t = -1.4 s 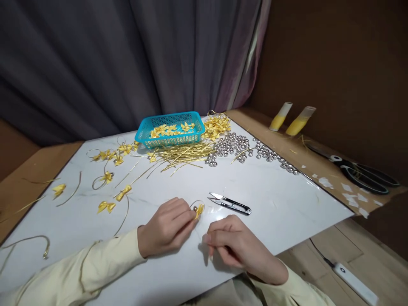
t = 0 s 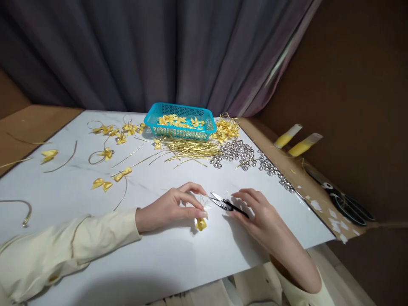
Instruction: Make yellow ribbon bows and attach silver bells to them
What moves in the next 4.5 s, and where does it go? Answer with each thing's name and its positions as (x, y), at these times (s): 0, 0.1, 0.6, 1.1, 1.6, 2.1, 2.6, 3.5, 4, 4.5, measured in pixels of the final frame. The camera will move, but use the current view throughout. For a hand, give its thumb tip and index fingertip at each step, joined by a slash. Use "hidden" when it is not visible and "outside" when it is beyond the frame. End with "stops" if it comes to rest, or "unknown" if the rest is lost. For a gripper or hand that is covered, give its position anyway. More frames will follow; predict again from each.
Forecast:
yellow ribbon bow with bell and gold cord: (201, 224) (196, 225) (192, 205) (194, 199) (193, 200) (192, 199) (192, 200) (195, 192) stops
small black thread snips: (228, 205) (228, 207) (238, 201) (220, 211) (213, 210) (209, 208) (207, 207) (224, 204) hidden hidden
left hand: (207, 216)/(208, 219) (206, 214)/(206, 219) (202, 197)/(202, 203) (200, 190)/(203, 192) (200, 190)/(205, 191) (200, 190)/(205, 191) (200, 189)/(206, 191) (194, 176)/(195, 186) (194, 194)/(190, 197) (188, 216)/(211, 212)
right hand: (233, 207)/(232, 198) (232, 211)/(230, 204) (247, 207)/(237, 197) (217, 214)/(214, 202) (211, 211)/(209, 204) (207, 208)/(204, 198) (206, 207)/(204, 196) (222, 205)/(222, 197) unknown

